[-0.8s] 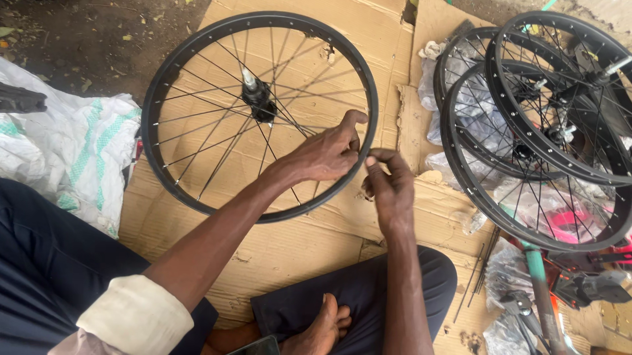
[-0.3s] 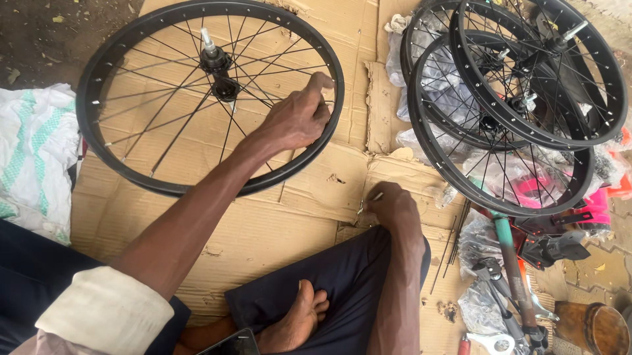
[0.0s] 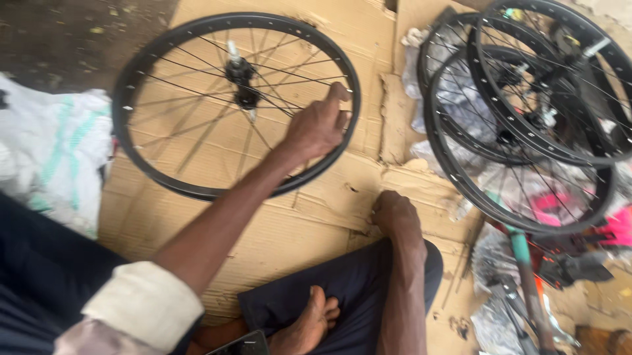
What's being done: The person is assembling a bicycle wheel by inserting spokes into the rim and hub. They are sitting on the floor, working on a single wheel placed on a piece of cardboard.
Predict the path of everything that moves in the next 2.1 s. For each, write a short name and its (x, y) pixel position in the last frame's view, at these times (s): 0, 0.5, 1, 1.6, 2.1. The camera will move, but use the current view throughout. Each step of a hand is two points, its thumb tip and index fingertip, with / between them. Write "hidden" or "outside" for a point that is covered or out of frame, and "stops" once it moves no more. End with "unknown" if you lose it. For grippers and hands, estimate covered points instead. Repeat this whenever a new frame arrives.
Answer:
small silver spoke nipple: hidden hidden (397, 161) (348, 156) hidden
left hand: (346, 115)/(342, 98) (336, 167)/(322, 139) (338, 137)/(336, 137) (333, 137)/(334, 127) (335, 142)/(337, 134)
right hand: (370, 220)/(378, 208) (378, 200)/(383, 199) (405, 163)/(396, 159) (353, 158)/(354, 150) (344, 162)/(352, 159)

